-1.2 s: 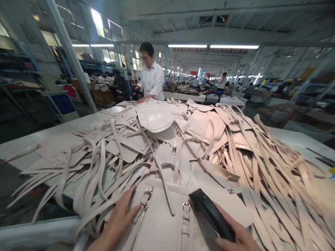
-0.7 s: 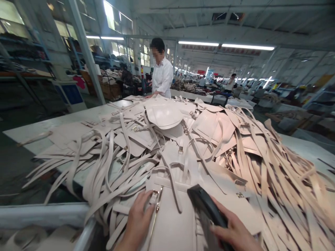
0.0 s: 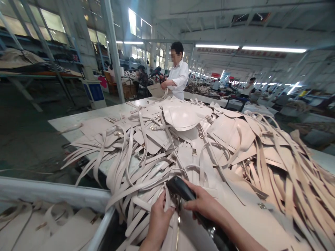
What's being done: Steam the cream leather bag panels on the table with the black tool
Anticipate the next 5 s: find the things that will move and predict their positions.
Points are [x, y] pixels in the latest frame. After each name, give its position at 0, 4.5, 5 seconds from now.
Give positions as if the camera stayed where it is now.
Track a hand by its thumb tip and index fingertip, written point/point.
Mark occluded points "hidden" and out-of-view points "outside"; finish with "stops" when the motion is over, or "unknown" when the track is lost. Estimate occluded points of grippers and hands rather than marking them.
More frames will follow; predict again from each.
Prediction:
cream leather bag panel with zipper: hidden [256, 229] [240, 220]
left hand: [173, 207]/[169, 189] [243, 228]/[240, 200] [219, 210]/[224, 192]

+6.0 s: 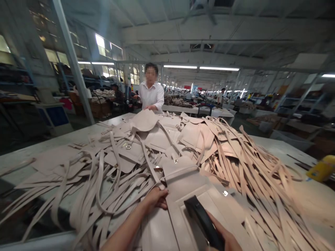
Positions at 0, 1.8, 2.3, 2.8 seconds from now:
black handheld steaming tool with hose: [203, 222] hidden hidden [189, 229]
cream leather bag panel with zipper: [195, 209] [192, 201] [201, 218] [201, 219]
left hand: [169, 191]/[168, 197] [169, 210]/[166, 207] [168, 208]/[167, 209] [166, 209]/[167, 209]

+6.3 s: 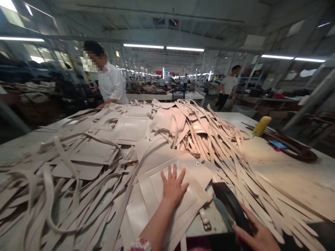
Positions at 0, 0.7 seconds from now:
black handheld steaming tool with hose: [232, 207] [215, 202]
right hand: [237, 222]/[241, 205] [215, 211]/[216, 192]

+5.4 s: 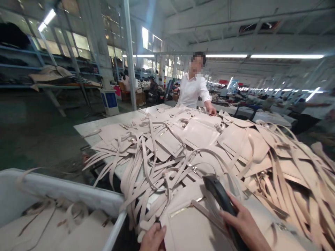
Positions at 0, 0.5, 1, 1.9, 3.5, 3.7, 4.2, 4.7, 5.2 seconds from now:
black handheld steaming tool with hose: [222, 199] [210, 208] [195, 220] [218, 219] hidden hidden hidden hidden [260, 216]
cream leather bag panel with zipper: hidden hidden [206, 214] [202, 221] [205, 207] [207, 209] [190, 167] [177, 133] [177, 133]
right hand: [224, 213]/[224, 194] [215, 194]/[214, 184] [199, 242]/[192, 206] [218, 238]/[214, 202] unknown

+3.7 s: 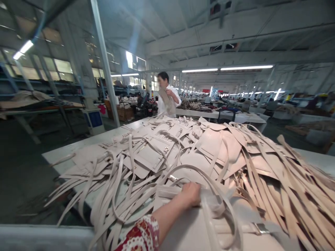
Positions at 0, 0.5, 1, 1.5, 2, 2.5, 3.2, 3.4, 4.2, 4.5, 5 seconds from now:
black handheld steaming tool with hose: hidden hidden hidden [230, 219] [247, 242] outside [247, 245] [227, 222] [228, 218] [229, 213] outside
cream leather bag panel with zipper: [191, 223] [170, 178] [154, 146] stops
cream leather bag panel with stitched pocket: [189, 242] [189, 242] [189, 242] [189, 242] outside outside [202, 250] [200, 250] [198, 243] [199, 240] outside

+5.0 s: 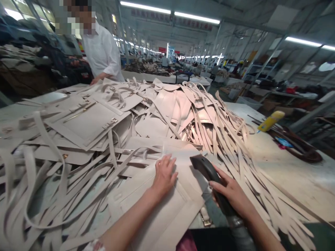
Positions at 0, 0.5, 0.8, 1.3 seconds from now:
black handheld steaming tool with hose: [213, 180] [209, 202] [176, 210] [116, 217]
cream leather bag panel with stitched pocket: [157, 206] [155, 206] [153, 218] [147, 205]
left hand: [176, 175]/[176, 160] [185, 200]/[184, 180] [107, 236]/[104, 216] [89, 215]/[99, 203]
right hand: [210, 182]/[211, 166] [217, 214]/[216, 194] [180, 233]/[179, 197] [110, 225]/[111, 195]

